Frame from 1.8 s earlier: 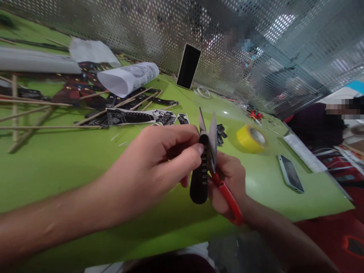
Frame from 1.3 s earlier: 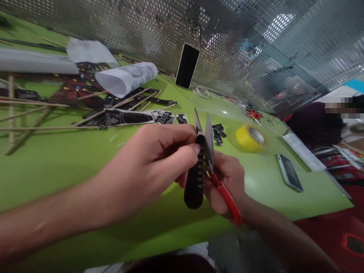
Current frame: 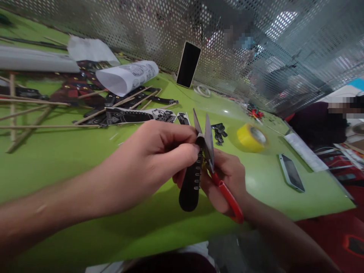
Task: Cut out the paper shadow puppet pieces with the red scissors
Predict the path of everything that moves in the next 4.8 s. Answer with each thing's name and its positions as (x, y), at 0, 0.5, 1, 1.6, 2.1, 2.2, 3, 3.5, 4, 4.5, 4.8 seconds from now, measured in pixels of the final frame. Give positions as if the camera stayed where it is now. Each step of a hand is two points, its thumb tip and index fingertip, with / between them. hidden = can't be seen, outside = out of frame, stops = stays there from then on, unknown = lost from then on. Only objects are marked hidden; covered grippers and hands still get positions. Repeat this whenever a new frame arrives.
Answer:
red-handled scissors: (213, 174) (213, 173) (211, 168) (213, 168) (215, 170) (215, 170) (211, 166) (213, 168) stops
black oblong paper puppet piece: (192, 176) (191, 177) (191, 164) (185, 169) (184, 173) (183, 173) (196, 133) (197, 136) (199, 136) stops
left hand: (189, 154)/(183, 175) (191, 154)/(179, 174) (201, 144)/(197, 156) (199, 139)/(188, 160) (201, 142)/(191, 166) (200, 142)/(189, 166) (197, 139)/(197, 153) (196, 148)/(196, 163) (200, 149)/(200, 163) (199, 147)/(195, 165) (203, 152)/(200, 165)
right hand: (192, 164)/(188, 169) (195, 169)/(190, 174) (203, 161)/(199, 168) (202, 163)/(196, 164) (204, 164)/(198, 167) (204, 164)/(199, 167) (203, 164)/(198, 166) (199, 165)/(194, 163) (198, 165)/(192, 161) (197, 167)/(193, 161) (197, 166)/(196, 165)

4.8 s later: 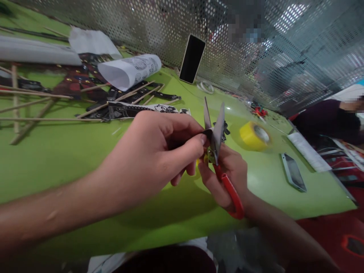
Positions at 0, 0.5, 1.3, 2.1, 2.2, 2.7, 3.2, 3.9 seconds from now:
black oblong paper puppet piece: (205, 134) (205, 133) (205, 134) (187, 135) (187, 134) (198, 132) (195, 134) (199, 135)
left hand: (207, 148)/(204, 161) (207, 149)/(206, 157) (206, 147)/(208, 158) (194, 140)/(205, 157) (193, 142)/(205, 158) (198, 138)/(196, 158) (201, 139)/(200, 160) (203, 140)/(199, 159)
right hand: (200, 163)/(199, 162) (200, 163)/(202, 167) (201, 160)/(204, 171) (203, 160)/(202, 166) (203, 160)/(202, 166) (202, 168)/(202, 169) (199, 167)/(196, 163) (201, 165)/(200, 167)

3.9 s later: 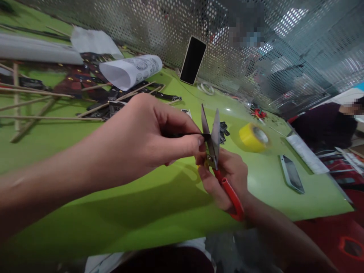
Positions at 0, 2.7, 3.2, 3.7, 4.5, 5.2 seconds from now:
red-handled scissors: (216, 168) (213, 176) (212, 175) (218, 146) (217, 149) (219, 144)
black oblong paper puppet piece: (199, 136) hidden (189, 145) (187, 136) (170, 126) (174, 134)
right hand: (200, 166)/(199, 168) (203, 181)/(202, 184) (204, 179)/(203, 183) (201, 144)/(204, 146) (201, 148)/(201, 150) (205, 141)/(205, 135)

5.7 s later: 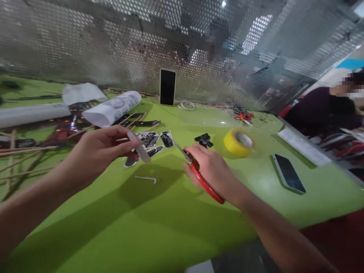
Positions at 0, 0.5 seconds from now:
red-handled scissors: (195, 167) (186, 167)
black oblong paper puppet piece: (139, 147) (129, 134)
left hand: (138, 143)/(135, 145) (133, 139)/(129, 135)

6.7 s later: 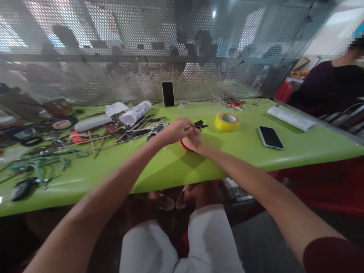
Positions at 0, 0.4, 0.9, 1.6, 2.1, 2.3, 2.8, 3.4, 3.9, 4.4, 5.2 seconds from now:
red-handled scissors: (185, 145) (184, 141) (178, 152) (183, 147) (180, 134) (178, 137) (182, 133) (182, 133) (183, 132) (182, 135) (181, 137)
printed sheet of puppet pieces: (152, 130) (156, 131) (151, 131) (143, 105) (125, 104) (127, 108) (130, 114) (130, 119) (108, 97) (117, 97) (116, 96)
left hand: (193, 132)/(192, 126) (152, 132)/(152, 128) (145, 130)/(144, 126) (140, 115)/(142, 112) (131, 107)/(134, 108) (139, 113)/(139, 113) (154, 122)/(154, 132) (156, 126)/(157, 137) (135, 112)/(137, 113) (140, 116)/(142, 120) (142, 115)/(140, 126)
right hand: (179, 134)/(181, 132) (177, 141)/(179, 141) (178, 150)/(176, 151) (176, 154)/(175, 143) (168, 136)/(176, 136) (164, 139)/(173, 137) (167, 134)/(178, 134) (168, 134)/(182, 134) (170, 138)/(175, 128) (168, 141)/(174, 136) (168, 142)/(173, 137)

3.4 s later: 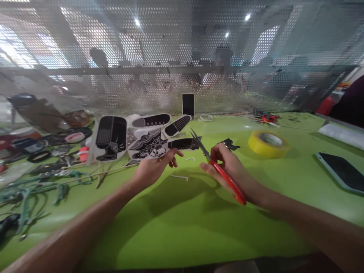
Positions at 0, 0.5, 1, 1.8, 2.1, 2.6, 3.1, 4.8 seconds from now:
red-handled scissors: (213, 163) (212, 159) (211, 163) (210, 166) (210, 165) (212, 166) (210, 167) (202, 188)
printed sheet of puppet pieces: (146, 140) (123, 112) (133, 113) (133, 112) (132, 113) (129, 111) (132, 113) (152, 122)
left hand: (177, 149)/(177, 163) (151, 130)/(154, 130) (157, 134)/(158, 139) (161, 134)/(157, 148) (162, 136)/(152, 151) (162, 136)/(154, 151) (164, 135)/(153, 152) (154, 132)/(155, 136)
right hand: (195, 165)/(211, 162) (197, 169)/(199, 151) (194, 174)/(198, 162) (194, 175)/(197, 162) (193, 176)/(198, 163) (193, 174)/(204, 170) (193, 177)/(206, 171) (203, 192)/(192, 186)

